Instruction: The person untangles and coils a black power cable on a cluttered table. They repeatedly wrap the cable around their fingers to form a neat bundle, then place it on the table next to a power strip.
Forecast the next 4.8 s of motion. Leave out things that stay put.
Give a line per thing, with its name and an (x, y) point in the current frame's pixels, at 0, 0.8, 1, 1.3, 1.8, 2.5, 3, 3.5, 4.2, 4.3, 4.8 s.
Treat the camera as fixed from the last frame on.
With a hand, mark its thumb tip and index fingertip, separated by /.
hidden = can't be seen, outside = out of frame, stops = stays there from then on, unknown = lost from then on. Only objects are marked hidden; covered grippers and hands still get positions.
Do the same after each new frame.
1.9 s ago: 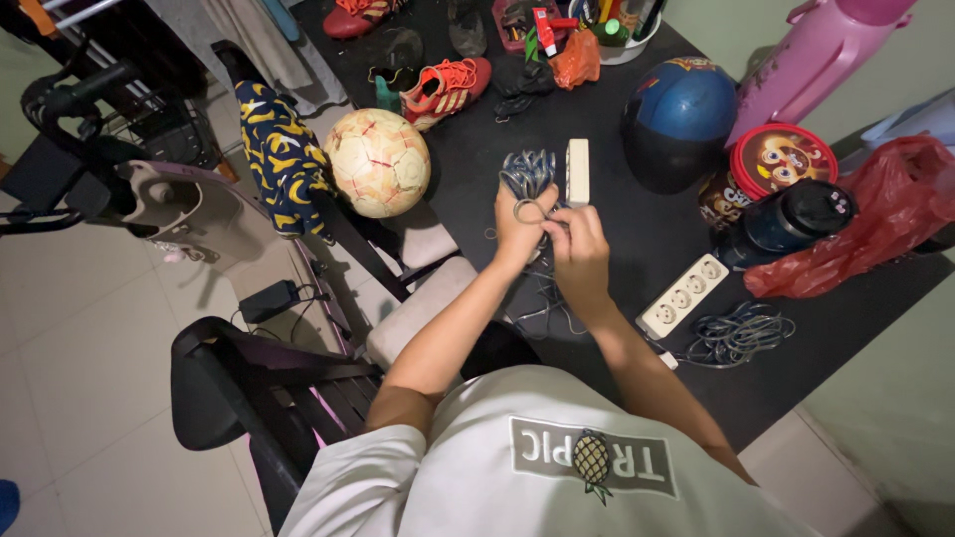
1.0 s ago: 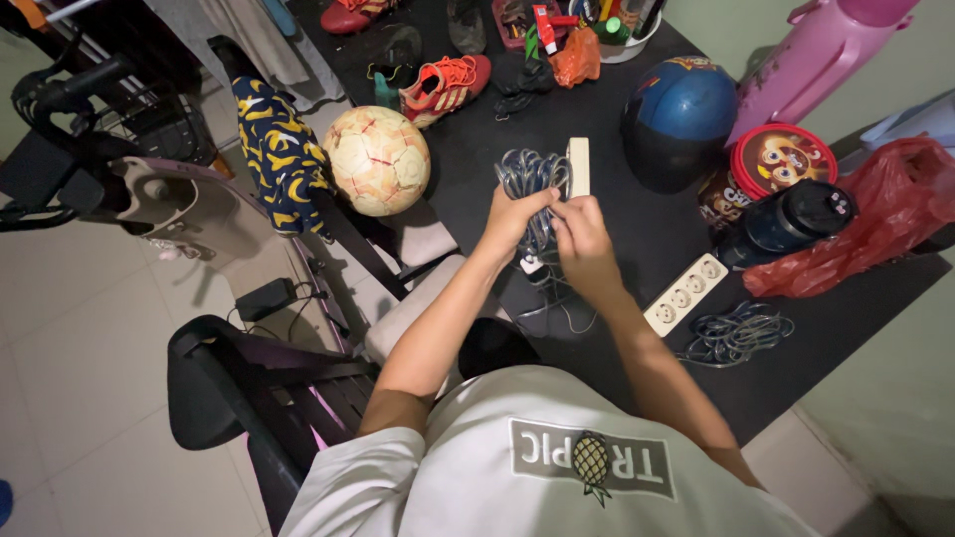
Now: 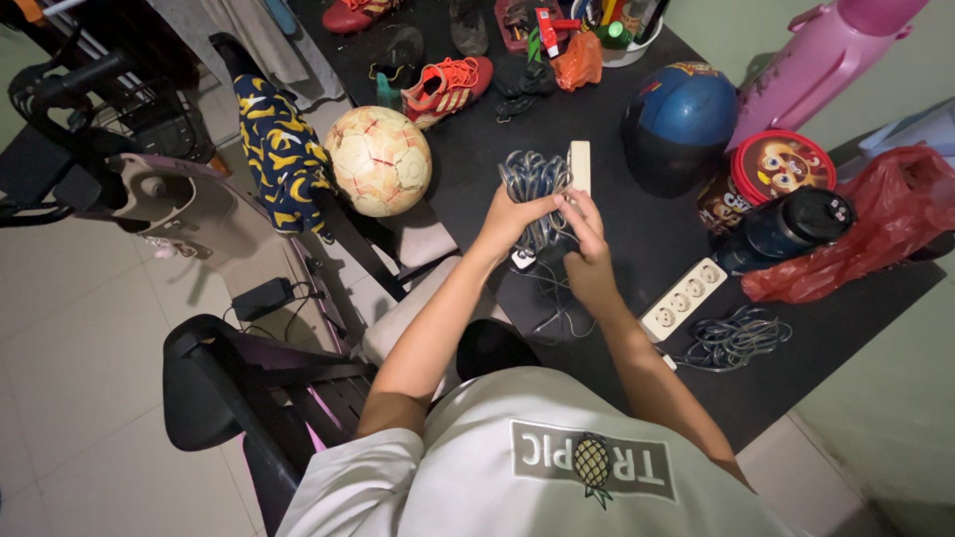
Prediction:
dark power cable with white plug: (537, 194) (514, 161) (541, 180) (547, 196) (552, 203) (551, 200) (519, 145) (521, 149) (571, 200) (570, 200) (559, 186)
left hand: (557, 197)/(557, 183) (523, 173)/(505, 135) (550, 194)/(532, 156) (571, 196)/(565, 181) (577, 205)/(568, 183) (573, 208)/(571, 190) (540, 144)/(536, 132) (539, 163)/(523, 124) (592, 208)/(590, 175) (593, 213)/(593, 181) (579, 191)/(580, 176)
right hand: (577, 260)/(557, 200) (589, 238)/(579, 246) (601, 214)/(588, 217) (597, 197)/(602, 175) (594, 198)/(594, 166) (561, 221)/(597, 173) (559, 242)/(568, 213) (593, 230)/(587, 225) (616, 184)/(602, 157) (612, 185)/(603, 156) (604, 195)/(612, 150)

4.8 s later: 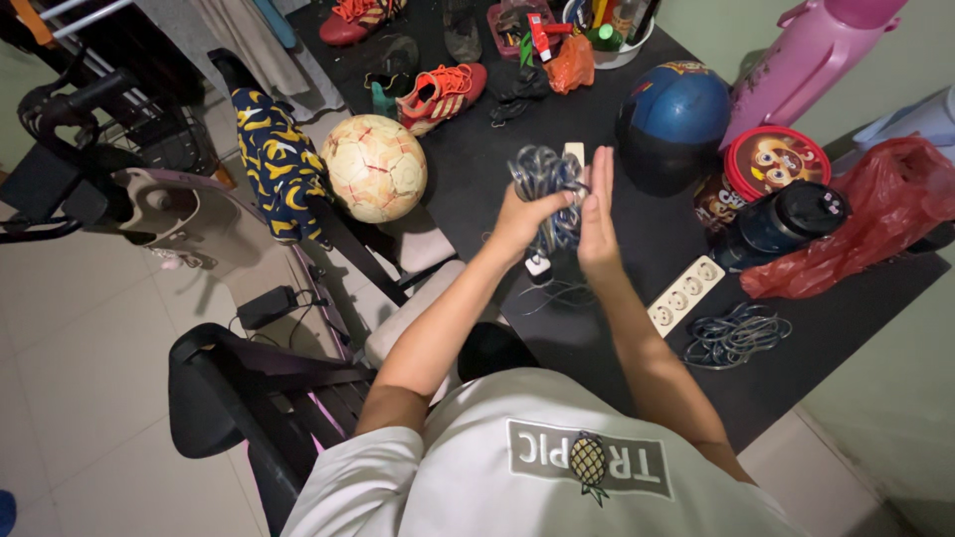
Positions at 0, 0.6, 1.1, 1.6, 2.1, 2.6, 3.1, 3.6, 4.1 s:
dark power cable with white plug: (549, 191) (461, 60) (521, 92) (489, 122) (538, 170) (555, 192) (531, 186) (541, 198) (547, 207)
left hand: (569, 195)/(570, 181) (461, 51)/(471, 41) (541, 98)/(537, 77) (508, 123)/(499, 108) (553, 180)/(533, 140) (571, 203)/(552, 166) (549, 189)/(542, 176) (557, 203)/(552, 186) (568, 220)/(570, 206)
right hand: (593, 199)/(599, 154) (606, 260)/(600, 258) (594, 226)/(600, 181) (603, 230)/(592, 234) (628, 206)/(616, 211) (618, 181)/(607, 182) (600, 203)/(599, 177) (593, 205)/(592, 208) (577, 211)/(578, 214)

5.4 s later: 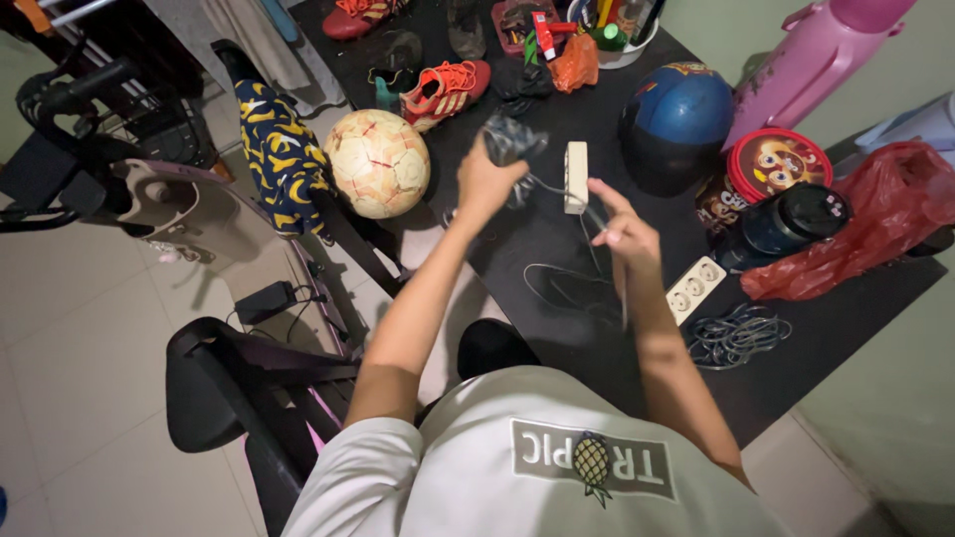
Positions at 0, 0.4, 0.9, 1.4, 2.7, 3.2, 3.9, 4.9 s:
dark power cable with white plug: (512, 152) (548, 194) (556, 202) (561, 217) (538, 204) (545, 214) (498, 146) (560, 212)
left hand: (521, 162)/(497, 128) (561, 201)/(551, 173) (575, 208)/(553, 183) (582, 223)/(575, 204) (558, 206)/(558, 194) (565, 217)/(560, 197) (509, 166)/(478, 124) (580, 216)/(571, 192)
right hand: (609, 232)/(600, 239) (606, 187)/(593, 193) (592, 195)/(596, 180) (600, 190)/(596, 205) (582, 206)/(590, 175) (568, 223)/(567, 196) (587, 243)/(581, 255) (604, 207)/(598, 173)

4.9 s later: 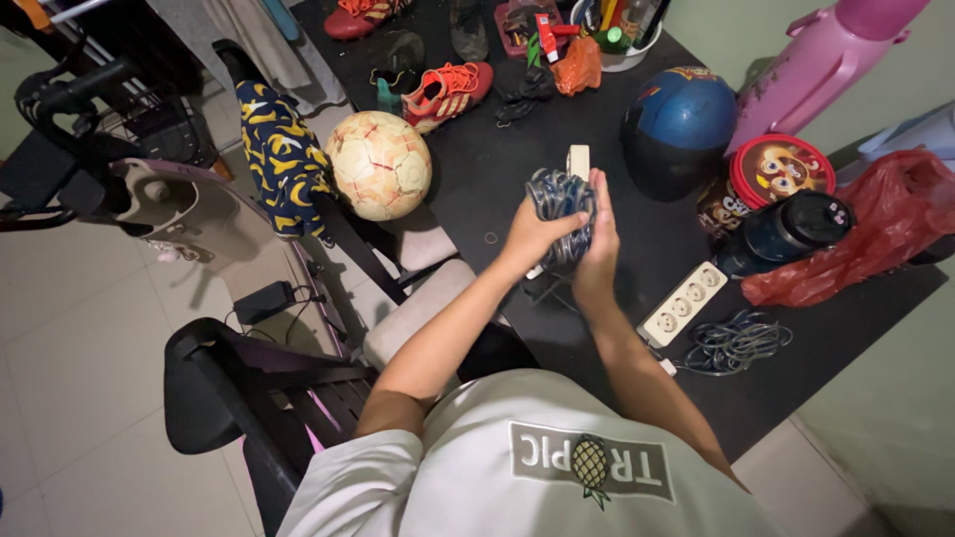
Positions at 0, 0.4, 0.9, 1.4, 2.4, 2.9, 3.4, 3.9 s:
dark power cable with white plug: (563, 212) (556, 210) (563, 211) (589, 198) (548, 201) (530, 171) (504, 163) (542, 198)
left hand: (583, 216)/(574, 192) (578, 220)/(575, 195) (548, 205)/(560, 169) (581, 219)/(560, 179) (572, 211)/(573, 188) (545, 171)/(546, 163) (523, 177)/(496, 153) (564, 211)/(538, 187)
right hand: (607, 207)/(601, 173) (587, 212)/(595, 165) (553, 235)/(553, 199) (570, 212)/(574, 195) (559, 227)/(571, 182) (551, 242)/(563, 219) (591, 239)/(582, 252) (592, 215)/(575, 195)

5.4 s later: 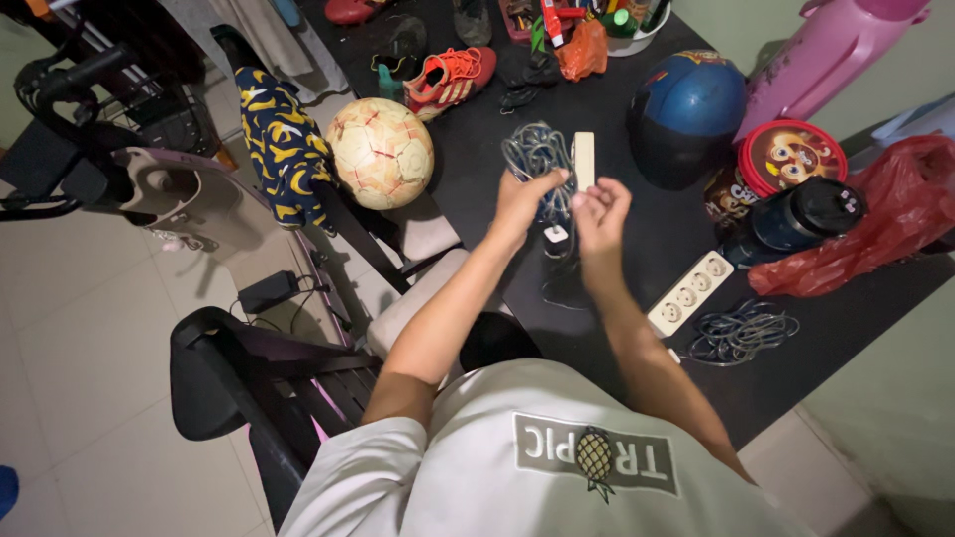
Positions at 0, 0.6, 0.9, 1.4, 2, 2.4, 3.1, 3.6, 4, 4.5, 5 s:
dark power cable with white plug: (540, 169) (485, 159) (506, 170) (540, 191) (560, 209) (561, 208) (565, 211) (559, 211) stops
left hand: (561, 176)/(557, 165) (497, 148)/(498, 148) (524, 170)/(518, 162) (562, 203)/(546, 182) (577, 220)/(570, 195) (569, 214)/(574, 201) (584, 218)/(582, 192) (576, 219)/(580, 205) (573, 223)/(579, 208) (578, 213)/(585, 204) (578, 221)/(583, 198)
right hand: (576, 202)/(595, 180) (565, 260)/(569, 262) (571, 260)/(585, 267) (620, 184)/(604, 192) (598, 186)/(592, 190) (622, 189)/(610, 188) (595, 189)/(613, 170) (590, 201)/(590, 178) (583, 209)/(588, 168) (589, 196)/(589, 173) (589, 195)/(583, 175)

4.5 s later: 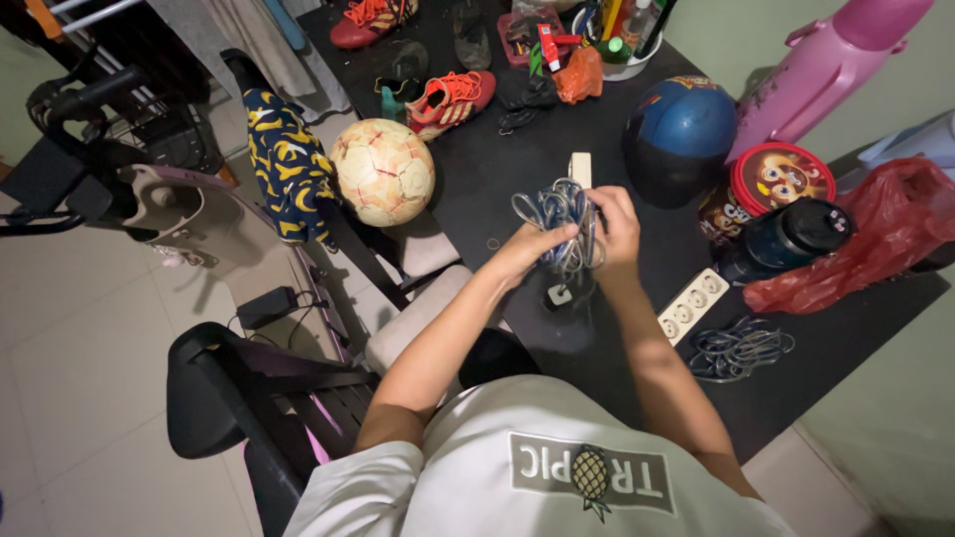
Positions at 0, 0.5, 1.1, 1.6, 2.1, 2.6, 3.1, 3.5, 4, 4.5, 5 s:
dark power cable with white plug: (563, 224) (555, 224) (547, 224) (548, 224) (560, 230) (554, 223) (524, 196) (486, 168) (493, 171) (475, 170) (512, 192)
left hand: (575, 230)/(581, 220) (576, 237)/(579, 215) (560, 237)/(570, 224) (568, 239)/(570, 218) (578, 247)/(578, 222) (576, 237)/(574, 212) (543, 203)/(547, 197) (505, 170)/(500, 163) (512, 186)/(497, 164) (498, 177)/(494, 171) (528, 205)/(524, 194)
right hand: (586, 213)/(586, 191) (586, 212)/(580, 192) (594, 206)/(592, 205) (577, 210)/(581, 184) (584, 220)/(588, 182) (588, 231)/(604, 177) (573, 230)/(584, 190) (575, 253)/(569, 253) (582, 250)/(582, 240) (576, 252)/(573, 216) (557, 250)/(565, 242)

